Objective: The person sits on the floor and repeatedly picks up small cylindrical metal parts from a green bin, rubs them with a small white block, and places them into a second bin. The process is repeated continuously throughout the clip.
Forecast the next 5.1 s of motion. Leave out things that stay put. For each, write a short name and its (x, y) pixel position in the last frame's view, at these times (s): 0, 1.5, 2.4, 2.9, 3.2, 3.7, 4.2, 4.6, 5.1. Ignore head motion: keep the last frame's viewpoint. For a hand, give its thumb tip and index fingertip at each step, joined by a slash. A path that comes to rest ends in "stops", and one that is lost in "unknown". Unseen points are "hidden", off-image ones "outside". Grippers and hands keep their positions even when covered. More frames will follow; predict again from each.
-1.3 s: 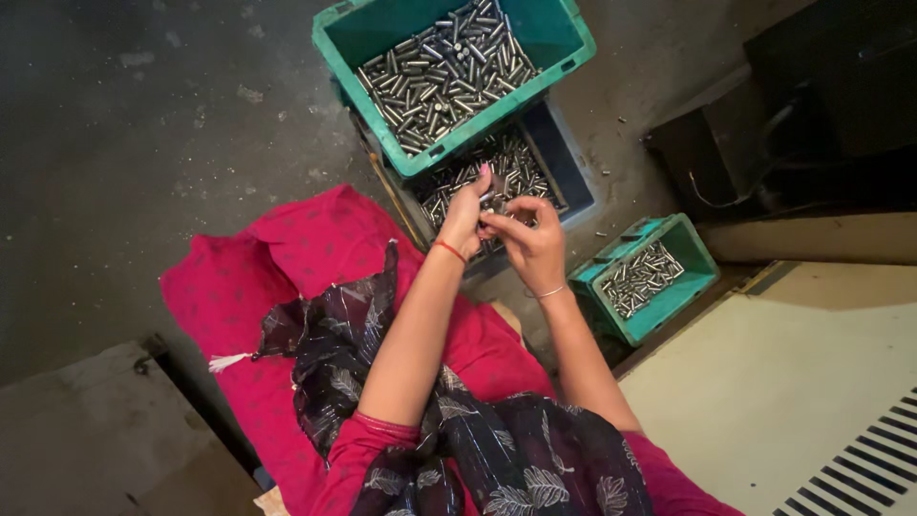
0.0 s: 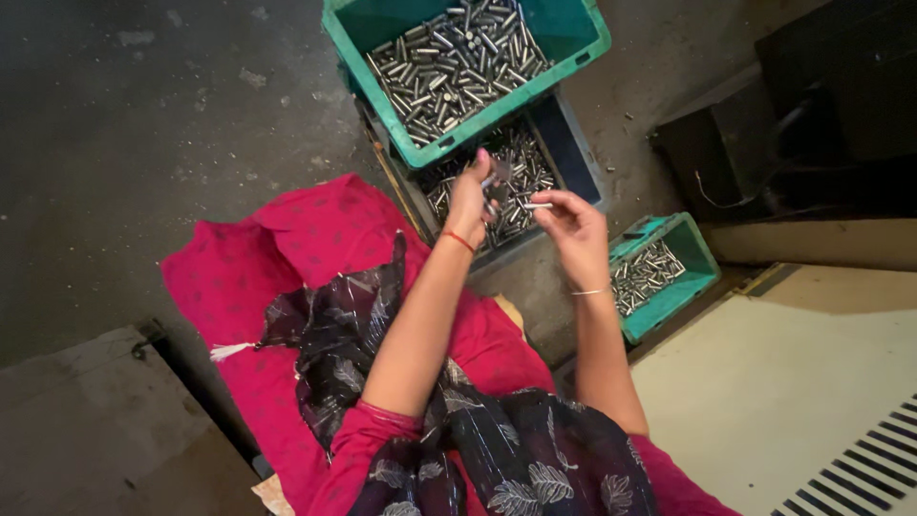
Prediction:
small slotted metal gauge block: (499, 175) (485, 162) (514, 178) (519, 193) (487, 175) (501, 172) (509, 184) (503, 173) (503, 179)
cylindrical metal pin: hidden hidden hidden hidden hidden (510, 195) (520, 188) (536, 198) hidden
left hand: (480, 151)/(496, 172) (463, 143)/(483, 159) (498, 153)/(516, 175) (506, 161)/(517, 185) (462, 150)/(481, 162) (479, 150)/(501, 166) (494, 157)/(508, 181) (485, 142)/(500, 161) (486, 154)/(507, 172)
right hand: (532, 211)/(533, 193) (534, 220)/(549, 196) (553, 185)/(544, 167) (530, 205)/(545, 193) (518, 216)/(533, 200) (505, 201)/(522, 186) (525, 189)/(525, 176) (543, 201)/(540, 192) (499, 219)/(511, 201)

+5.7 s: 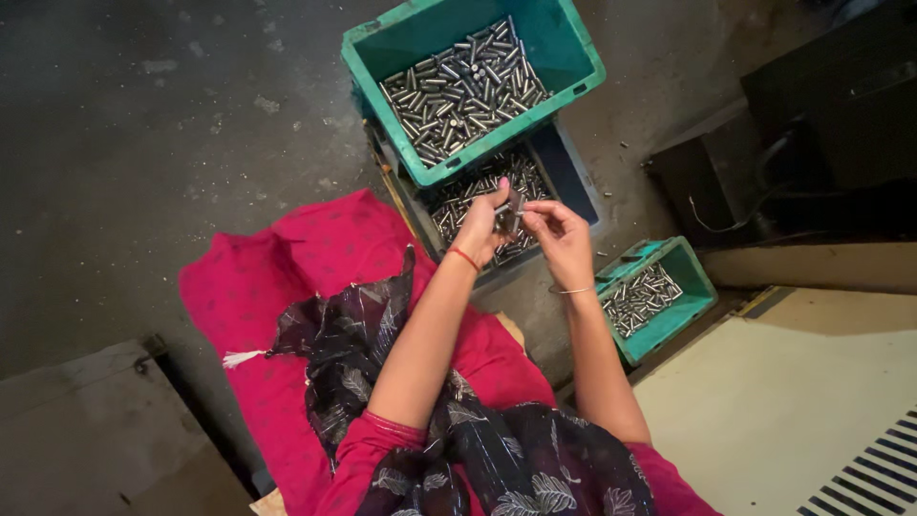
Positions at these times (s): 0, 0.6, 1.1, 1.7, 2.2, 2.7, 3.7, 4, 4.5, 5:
small slotted metal gauge block: (513, 209) (507, 196) (498, 197) (517, 212) (502, 191) (509, 198) (520, 213) (523, 221) (533, 215) (494, 187)
handful of metal pins: (502, 218) (500, 209) (493, 209) (507, 221) (493, 205) (502, 207) (507, 222) (508, 225) (518, 222) (485, 199)
cylindrical metal pin: hidden hidden hidden hidden hidden (513, 222) (522, 224) (520, 235) (538, 227) hidden
left hand: (502, 180)/(513, 202) (494, 168)/(526, 190) (481, 174)/(498, 190) (508, 181)/(518, 202) (483, 167)/(506, 183) (492, 169)/(510, 189) (514, 186)/(520, 209) (521, 192)/(525, 221) (527, 186)/(537, 211) (474, 170)/(492, 178)
right hand: (524, 211)/(522, 202) (517, 223)/(526, 199) (546, 212)/(539, 200) (526, 218)/(531, 208) (514, 232)/(522, 219) (523, 227)/(519, 212) (526, 229)/(523, 227) (523, 232)/(522, 240) (551, 227)/(540, 238) (544, 233)/(564, 215)

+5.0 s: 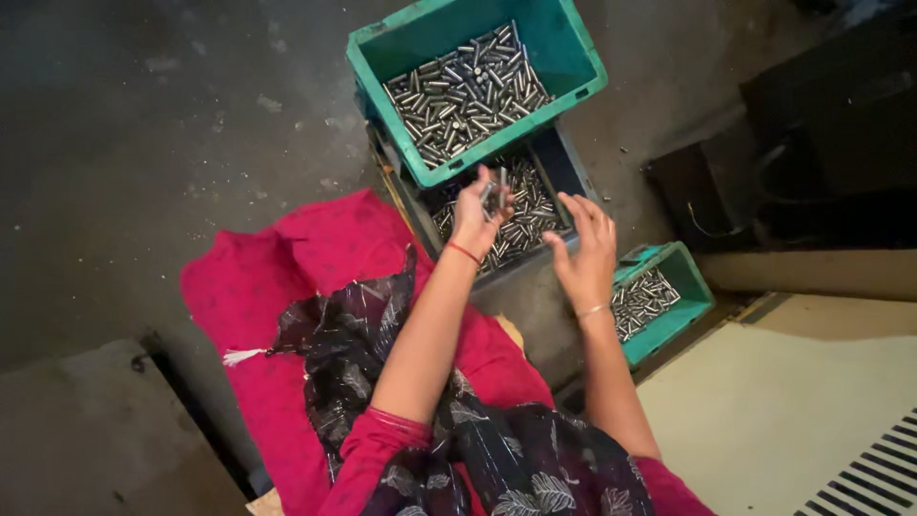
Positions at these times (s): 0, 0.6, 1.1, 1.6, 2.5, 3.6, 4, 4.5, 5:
small slotted metal gauge block: (499, 188) (505, 198) (521, 208) (502, 187) (528, 205) (524, 198) (535, 209) (519, 189) (540, 198)
handful of metal pins: (489, 199) (498, 208) (509, 214) (493, 197) (515, 213) (512, 211) (519, 219) (503, 205) hidden
left hand: (479, 170)/(496, 178) (491, 173)/(521, 186) (513, 178)/(524, 200) (482, 163)/(512, 178) (520, 179)/(525, 195) (510, 174)/(519, 191) (527, 183)/(533, 202) (505, 172)/(522, 180) (522, 180)/(532, 193)
right hand: (548, 230)/(568, 213) (516, 215)/(525, 203) (530, 215)/(529, 206) (520, 232)/(527, 218) (534, 218)/(537, 206) (552, 217)/(554, 206) (548, 218)/(545, 208) (525, 231)/(536, 213) (514, 223)/(528, 196)

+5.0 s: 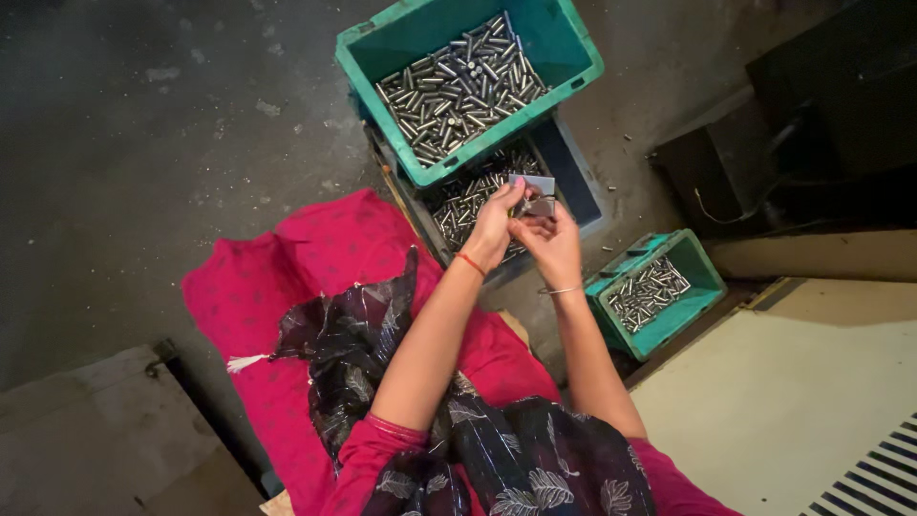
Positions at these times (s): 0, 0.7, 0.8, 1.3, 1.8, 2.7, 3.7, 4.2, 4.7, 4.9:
small slotted metal gauge block: (534, 195) (520, 207) (519, 207) (524, 197) (526, 199) (526, 199) (523, 182) (512, 196) (553, 192) (552, 190)
cylindrical metal pin: hidden hidden hidden hidden (551, 205) (535, 200) (646, 219) hidden hidden hidden
left hand: (515, 178)/(527, 191) (513, 175)/(523, 194) (513, 177)/(523, 194) (507, 174)/(530, 187) (512, 178)/(527, 190) (513, 175)/(529, 189) (508, 163)/(520, 179) (523, 189)/(525, 189) (558, 192)/(553, 189) (559, 189)/(560, 187)
right hand: (508, 222)/(522, 195) (533, 211)/(531, 200) (530, 210)/(528, 198) (515, 224)/(527, 200) (553, 213)/(552, 194) (541, 203)/(536, 197) (637, 205)/(614, 213) (484, 82)/(501, 27) (464, 123)/(468, 54) (446, 147)/(431, 96)

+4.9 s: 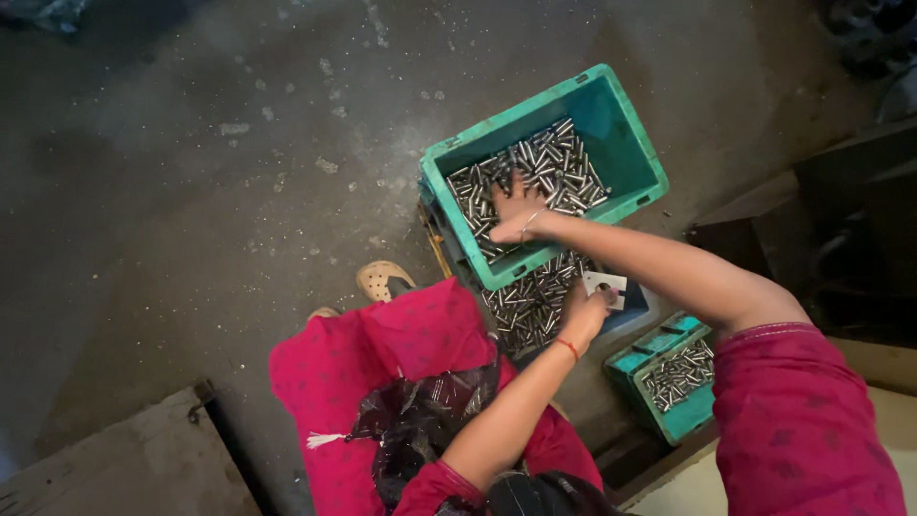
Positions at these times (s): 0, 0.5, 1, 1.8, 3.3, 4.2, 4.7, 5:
small slotted metal gauge block: (606, 290) (602, 301) (624, 315) (602, 295) (573, 280) (584, 297) (565, 296) (573, 299)
handful of metal pins: hidden hidden (506, 183) (525, 177) (570, 321) (565, 332) (556, 320) (554, 320)
left hand: (614, 291)/(613, 287) (610, 303)/(605, 299) (631, 320)/(625, 314) (594, 278)/(603, 291) (547, 278)/(571, 285) (550, 287)/(582, 301) (553, 277)/(571, 293) (547, 283)/(562, 300)
right hand: (506, 236)/(494, 181) (493, 236)/(455, 207) (511, 210)/(479, 194) (511, 195)/(507, 184) (588, 338)/(577, 326) (554, 333)/(563, 326) (619, 318)/(614, 311) (669, 316)/(657, 306)

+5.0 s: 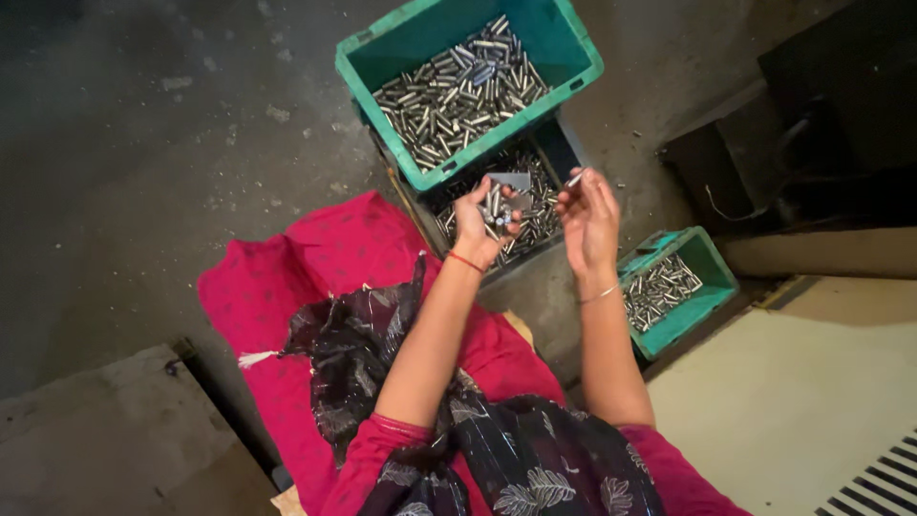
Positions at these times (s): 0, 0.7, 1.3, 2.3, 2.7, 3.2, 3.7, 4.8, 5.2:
cylindrical metal pin: (575, 179) (538, 205) (536, 205) hidden hidden hidden hidden hidden hidden
left hand: (485, 177)/(500, 190) (498, 177)/(514, 195) (502, 178)/(514, 200) (496, 177)/(510, 195) (505, 173)/(519, 198) (510, 180)/(525, 204) (495, 174)/(506, 194) (511, 181)/(521, 199) (490, 169)/(504, 187)
right hand: (594, 177)/(584, 171) (549, 203)/(539, 196) (539, 207)/(535, 198) (517, 209)/(529, 200) (542, 205)/(538, 197) (534, 209)/(532, 213) (540, 232)/(551, 205) (533, 211)/(531, 203) (526, 225)/(533, 199)

